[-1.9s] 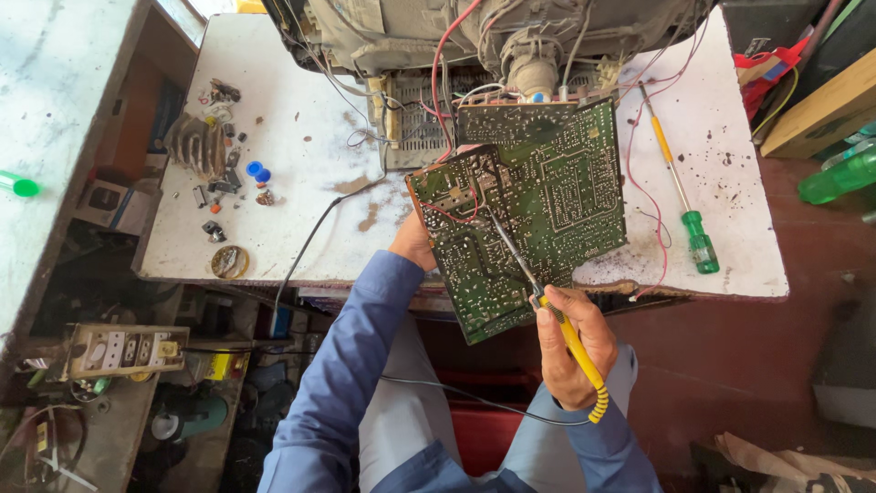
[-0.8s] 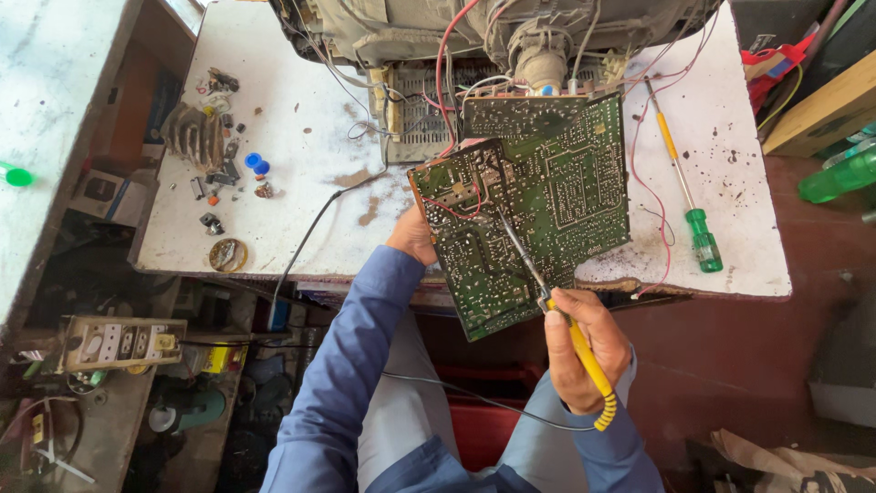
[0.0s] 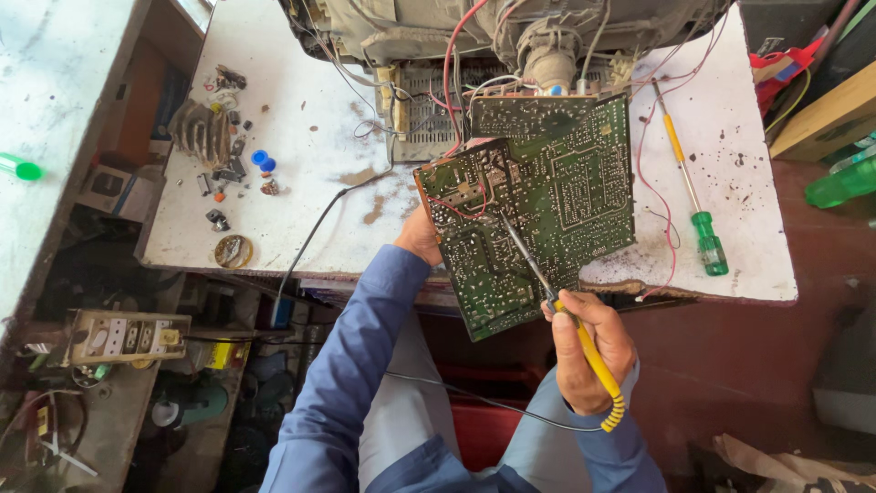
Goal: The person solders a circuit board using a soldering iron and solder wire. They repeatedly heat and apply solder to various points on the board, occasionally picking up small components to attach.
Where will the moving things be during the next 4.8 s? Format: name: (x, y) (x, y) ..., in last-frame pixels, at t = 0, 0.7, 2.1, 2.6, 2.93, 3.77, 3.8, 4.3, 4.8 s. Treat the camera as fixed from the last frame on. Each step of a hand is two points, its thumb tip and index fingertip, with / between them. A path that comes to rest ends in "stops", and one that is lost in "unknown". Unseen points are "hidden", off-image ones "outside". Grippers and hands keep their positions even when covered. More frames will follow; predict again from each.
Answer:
right hand: (560, 318)/(566, 298) (585, 305)/(573, 289) (575, 309)/(568, 290) (577, 303)/(566, 287) (572, 306)/(565, 287) (579, 304)/(563, 294) (579, 304)/(564, 295) (573, 308)/(565, 291) (563, 314)/(559, 292)

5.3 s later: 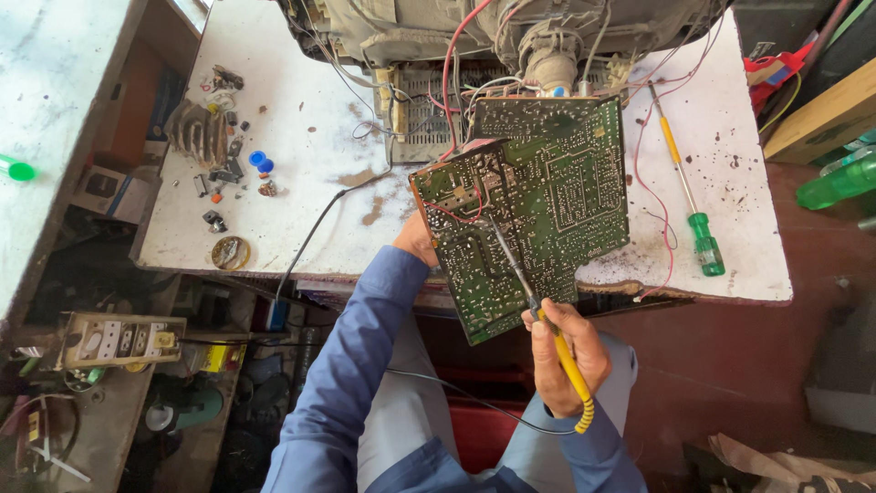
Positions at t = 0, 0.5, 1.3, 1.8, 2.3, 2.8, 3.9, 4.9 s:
yellow-handled soldering iron: (542, 316) (553, 314) (554, 309) (554, 309) (550, 308) (543, 309) (546, 309) (584, 310)
left hand: (468, 224)/(480, 209) (461, 210)/(476, 200) (455, 194)/(470, 201) (456, 193)/(471, 201) (456, 191)/(472, 196) (454, 191)/(472, 194) (461, 193)/(475, 193) (449, 171)/(473, 161)
right hand: (540, 325)/(548, 303) (552, 322)/(561, 302) (556, 319)/(559, 294) (550, 316)/(555, 292) (547, 316)/(553, 293) (540, 317)/(547, 294) (546, 318)/(552, 297) (592, 321)/(596, 303)

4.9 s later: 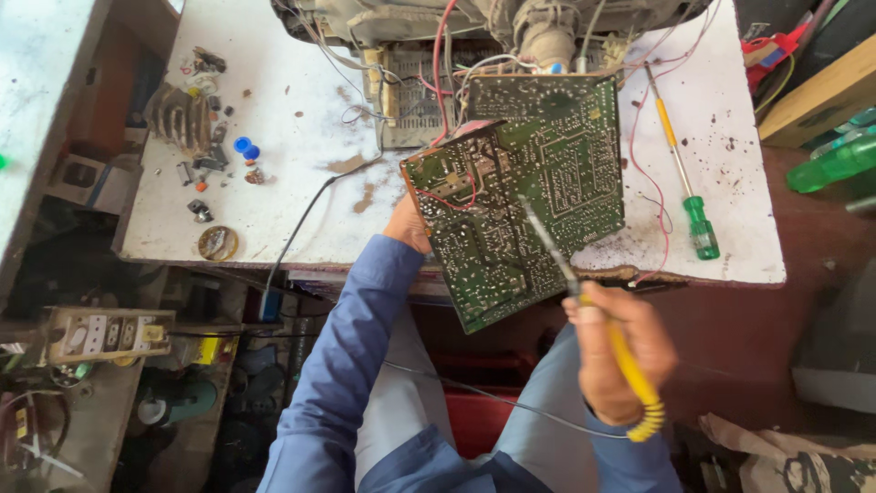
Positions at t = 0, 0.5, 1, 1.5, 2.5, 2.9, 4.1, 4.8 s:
yellow-handled soldering iron: (584, 300) (706, 322) (617, 302) (557, 291) (554, 294) (547, 296) (543, 297) (552, 281)
large green circuit board: (515, 203) (494, 190) (514, 202) (514, 206) (514, 208) (515, 208) (521, 202) (539, 188)
left hand: (443, 159)/(467, 148) (416, 159)/(445, 160) (437, 140)/(469, 135) (449, 186)/(464, 184) (451, 190)/(460, 183) (450, 192)/(461, 185) (453, 194)/(471, 188) (464, 188)/(472, 177)
right hand: (592, 310)/(596, 292) (724, 327)/(709, 308) (629, 311)/(630, 291) (562, 300)/(564, 280) (555, 302)/(558, 283) (548, 303)/(554, 285) (549, 305)/(556, 290) (558, 295)/(567, 283)

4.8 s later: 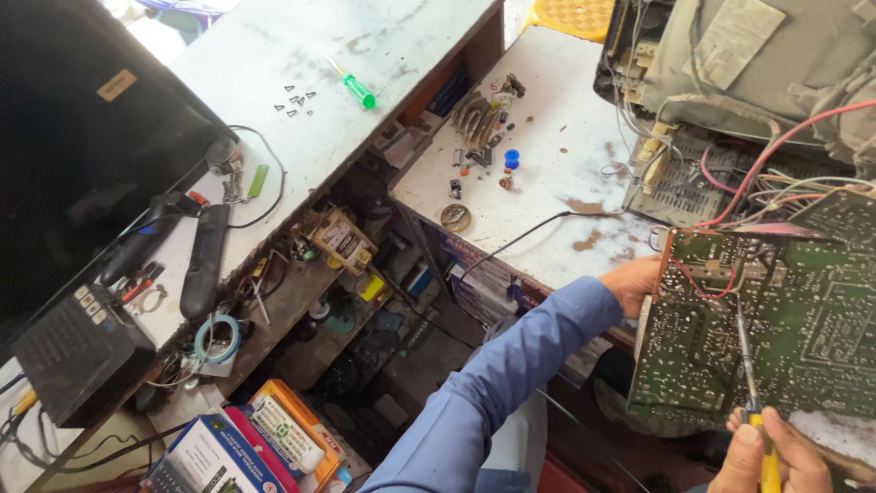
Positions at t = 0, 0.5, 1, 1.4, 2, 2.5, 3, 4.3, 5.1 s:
yellow-handled soldering iron: (757, 422) (752, 425) (756, 431) (759, 433) (803, 464) (765, 439) (764, 442) (751, 436) (748, 437)
large green circuit board: (783, 326) (753, 326) (756, 330) (756, 331) (752, 328) (753, 330) (757, 330) (754, 329) (750, 332)
right hand: (759, 440)/(775, 436) (748, 433)/(771, 422) (747, 439)/(771, 427) (750, 441)/(772, 427) (802, 477)/(816, 456) (768, 454)/(779, 436) (786, 458)/(788, 434) (747, 445)/(763, 429) (738, 446)/(763, 432)

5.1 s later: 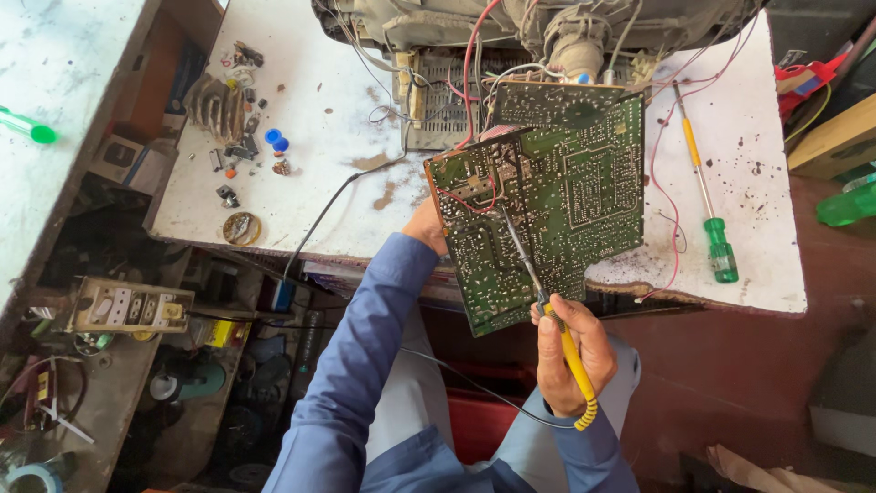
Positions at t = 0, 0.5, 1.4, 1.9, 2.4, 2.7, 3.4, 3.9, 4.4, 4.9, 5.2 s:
left hand: (475, 186)/(489, 188) (480, 182)/(498, 171) (474, 180)/(492, 183) stops
right hand: (546, 320)/(556, 299) (551, 322)/(561, 301) (559, 319)/(569, 299) (558, 319)/(567, 299) (557, 316)/(565, 296) (558, 318)/(566, 298) (555, 311)/(559, 295) (564, 310)/(570, 291) (561, 308)/(568, 288) (561, 306)/(565, 286) (547, 309)/(553, 291)

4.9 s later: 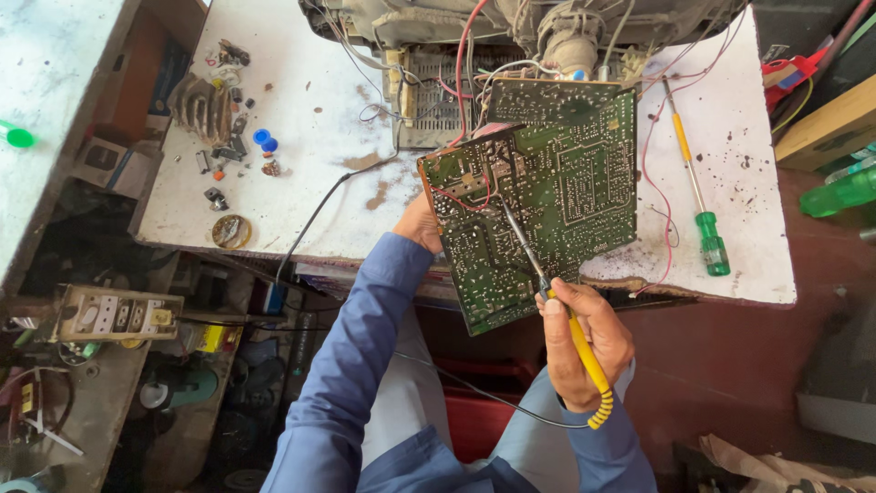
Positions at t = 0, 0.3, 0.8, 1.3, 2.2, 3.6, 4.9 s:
yellow-handled soldering iron: (552, 294) (537, 300) (542, 293) (547, 290) (541, 295) (748, 368) (723, 365)
large green circuit board: (528, 207) (529, 206) (530, 202) (531, 202) (532, 200) (506, 190) (506, 190)
small black electronic component: hidden hidden hidden hidden hidden (654, 279) (657, 262)
left hand: (470, 177)/(486, 180) (469, 180)/(485, 179) (468, 182)/(483, 180) (475, 184)/(487, 180) (445, 172)/(453, 169) (639, 277)/(641, 276) (645, 256)/(651, 263)
right hand: (553, 301)/(557, 281) (540, 305)/(545, 286) (542, 300)/(548, 280) (545, 299)/(551, 278) (544, 304)/(552, 284) (762, 377)/(766, 361) (722, 371)/(733, 358)

